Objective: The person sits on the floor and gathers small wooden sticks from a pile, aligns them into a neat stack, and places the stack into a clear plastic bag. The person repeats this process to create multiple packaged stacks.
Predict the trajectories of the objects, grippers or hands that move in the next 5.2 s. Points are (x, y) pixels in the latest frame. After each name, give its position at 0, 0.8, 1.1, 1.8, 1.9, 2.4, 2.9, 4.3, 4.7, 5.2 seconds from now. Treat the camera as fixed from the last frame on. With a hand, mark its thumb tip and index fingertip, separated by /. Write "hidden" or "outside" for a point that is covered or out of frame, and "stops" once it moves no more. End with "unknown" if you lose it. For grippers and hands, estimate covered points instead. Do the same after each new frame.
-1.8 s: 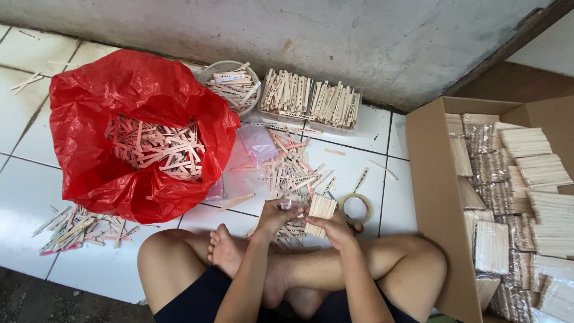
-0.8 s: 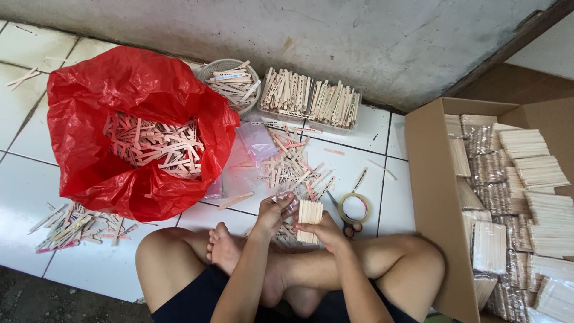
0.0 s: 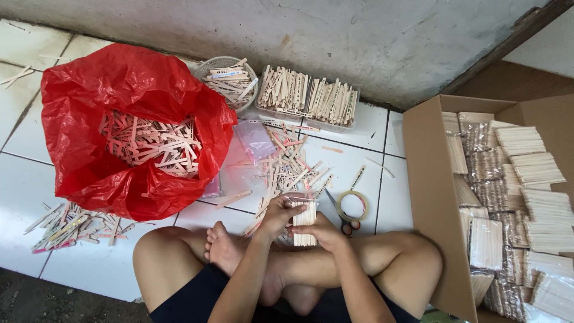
stack of wooden sticks: (304, 223) (305, 229) (303, 230) (293, 210) (287, 204) (250, 189) (258, 187) stops
small clear plastic bag: (302, 206) (305, 223) (302, 226) (292, 208) (286, 203) (246, 188) (255, 187) stops
single wooden stick: hidden hidden hidden hidden hidden hidden hidden (310, 187) (286, 188) (277, 183)
left hand: (308, 208)/(304, 201) (319, 242)/(308, 225) (313, 220)/(307, 212) (297, 198)/(297, 198) (295, 198)/(296, 199) (249, 179)/(250, 181) (262, 179)/(258, 180) (254, 179)/(250, 181) (261, 178)/(255, 179) (262, 179)/(257, 180)
right hand: (283, 231)/(292, 212) (300, 223)/(302, 220) (298, 237)/(302, 230) (293, 231)/(306, 199) (290, 224)/(303, 192) (296, 195)/(302, 192) (302, 182)/(304, 177) (308, 196)/(312, 190) (298, 198)/(293, 189) (294, 195)/(290, 186)

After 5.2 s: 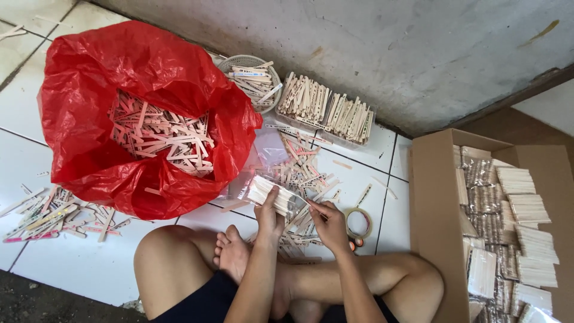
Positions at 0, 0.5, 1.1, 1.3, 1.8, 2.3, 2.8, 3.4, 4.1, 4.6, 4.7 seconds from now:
stack of wooden sticks: (271, 196) (283, 196) (261, 191) (259, 189) (243, 188) (247, 186) stops
small clear plastic bag: (269, 195) (282, 196) (260, 191) (258, 188) (243, 188) (247, 186) stops
small bunch of wooden sticks: hidden hidden hidden hidden (312, 197) (323, 197) (322, 201) (315, 223) (314, 224) (340, 211) (338, 208)
left hand: (279, 188)/(271, 188) (300, 193)/(290, 187) (270, 182)/(259, 182) (270, 180)/(258, 178) (254, 180)/(242, 177) (257, 180)/(246, 177) (261, 179)/(251, 177) stops
right hand: (312, 209)/(308, 199) (314, 181)/(324, 167) (318, 186)/(319, 181) (294, 193)/(295, 192) (309, 194)/(311, 198) (321, 187)/(312, 185) (331, 190)/(320, 192) (320, 211)/(303, 214) (316, 214)/(308, 214) (337, 216)/(334, 220) (326, 209)/(329, 214)

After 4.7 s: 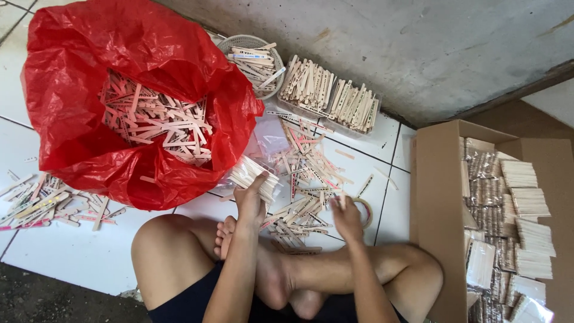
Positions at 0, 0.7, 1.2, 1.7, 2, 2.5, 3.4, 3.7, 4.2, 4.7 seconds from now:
small bunch of wooden sticks: (342, 200) (312, 183) (325, 220) (322, 227) (314, 210) (330, 192) (323, 229) (318, 233) (317, 231) (311, 227)
right hand: (330, 201)/(332, 206) (305, 189)/(307, 189) (317, 202)/(315, 200) (312, 217)/(308, 228) (300, 209)/(305, 218) (317, 193)/(314, 195) (313, 209)/(312, 225) (314, 216)/(311, 225) (317, 211)/(308, 218) (306, 221)/(300, 225)

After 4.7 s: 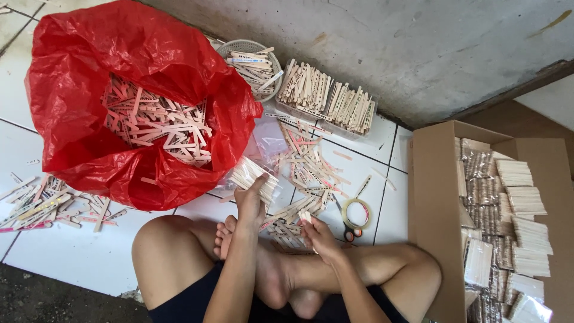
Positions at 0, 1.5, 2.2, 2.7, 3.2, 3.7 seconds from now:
stack of wooden sticks: (254, 179) (264, 183) stops
small clear plastic bag: (254, 179) (263, 182) stops
small bunch of wooden sticks: (309, 228) (310, 221) (301, 212) (306, 216) (307, 217) (310, 219)
left hand: (269, 173)/(257, 167) (278, 179)/(271, 170) stops
right hand: (305, 222)/(298, 226) (314, 218)/(302, 215) (306, 216)/(296, 219) (310, 219)/(300, 213) (307, 222)/(298, 219) (309, 222)/(303, 227)

